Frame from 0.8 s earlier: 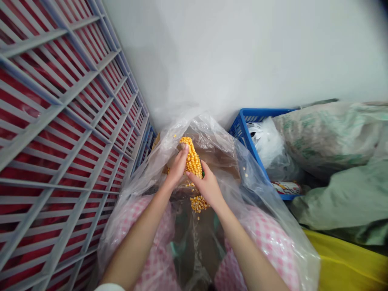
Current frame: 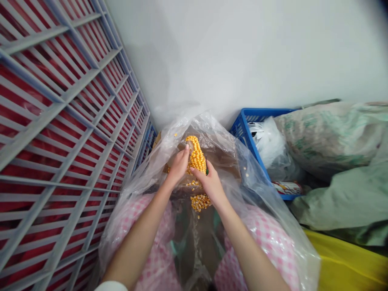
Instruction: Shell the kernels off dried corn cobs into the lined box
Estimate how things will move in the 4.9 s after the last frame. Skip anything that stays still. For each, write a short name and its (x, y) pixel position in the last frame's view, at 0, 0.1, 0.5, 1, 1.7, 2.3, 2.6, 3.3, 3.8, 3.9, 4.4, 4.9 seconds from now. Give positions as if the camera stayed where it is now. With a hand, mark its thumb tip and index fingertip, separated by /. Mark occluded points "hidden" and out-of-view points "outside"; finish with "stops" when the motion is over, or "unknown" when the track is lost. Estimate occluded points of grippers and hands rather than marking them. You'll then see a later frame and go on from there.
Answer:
left hand: (190, 148)/(196, 152) (194, 149)/(199, 154) (190, 151)/(196, 158) (190, 149)/(198, 155) (195, 149)/(202, 153) (189, 147)/(199, 153) (198, 151)/(203, 156) (194, 149)/(198, 163) (194, 150)/(195, 167) (193, 149)/(195, 167) (198, 152)/(200, 169) (193, 149)/(202, 160)

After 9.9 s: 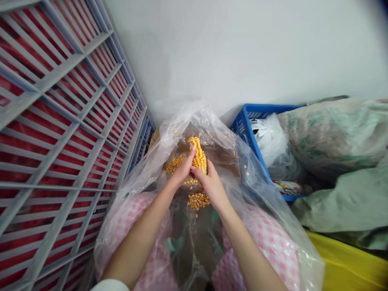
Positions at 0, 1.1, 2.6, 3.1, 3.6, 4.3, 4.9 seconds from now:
dried yellow corn cob: (199, 159) (194, 159) (191, 161) (189, 162) (189, 161) (196, 157) (211, 147)
left hand: (196, 149)/(203, 156) (191, 146)/(199, 148) unknown
right hand: (194, 168)/(197, 157) (190, 169)/(197, 155) (190, 172)/(196, 155) (188, 175)/(196, 158) (186, 174)/(194, 154) (200, 175)/(198, 165) (223, 164)/(223, 165)

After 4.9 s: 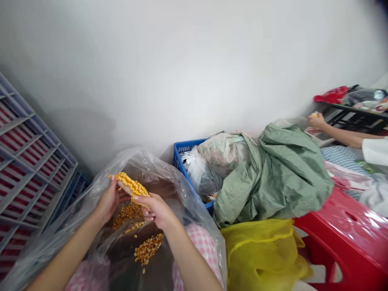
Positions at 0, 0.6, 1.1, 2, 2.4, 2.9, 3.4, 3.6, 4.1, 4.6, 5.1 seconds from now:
dried yellow corn cob: (133, 188) (128, 194) (124, 198) (121, 201) (122, 201) (120, 201) (119, 202) (119, 200) (117, 204) (122, 201) (120, 202)
left hand: (116, 176)/(130, 178) (114, 184)/(124, 186) (113, 186)/(123, 191) (105, 184)/(122, 191) (110, 187)/(124, 188) (102, 185)/(123, 184) (102, 184)/(121, 183) (106, 184)/(122, 180) (104, 185)/(113, 188) (112, 184)/(123, 183) (108, 185)/(120, 182)
right hand: (133, 199)/(139, 200) (127, 203)/(131, 209) (119, 209)/(125, 211) (116, 213)/(124, 218) (115, 214)/(123, 219) (113, 215)/(121, 220) (115, 215)/(121, 219) (116, 214)/(123, 219) (110, 217)/(120, 220) (118, 212)/(123, 219) (115, 214)/(122, 220)

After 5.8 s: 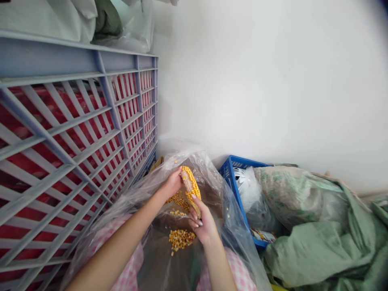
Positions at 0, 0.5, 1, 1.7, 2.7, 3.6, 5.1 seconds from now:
right hand: (193, 197)/(194, 204) (189, 196)/(190, 204) (191, 196)/(192, 203) (188, 196)/(188, 203) (189, 195)/(186, 201) (182, 199)/(183, 203) (178, 198)/(180, 202)

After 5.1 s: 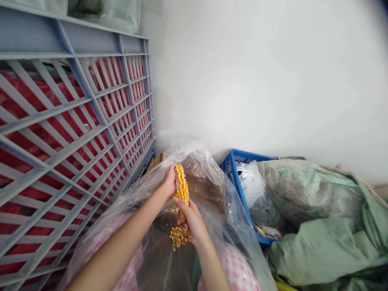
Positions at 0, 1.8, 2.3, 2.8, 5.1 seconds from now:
dried yellow corn cob: (182, 188) (182, 189) (184, 191) (185, 191) (194, 187)
left hand: (177, 166)/(182, 170) (178, 166)/(182, 172) (179, 167)/(183, 172) (180, 167)/(184, 172) (188, 164)/(194, 172)
right hand: (176, 198)/(178, 202) (176, 198)/(177, 202) (178, 199)/(181, 204) (179, 199)/(182, 203) (186, 195)/(188, 192)

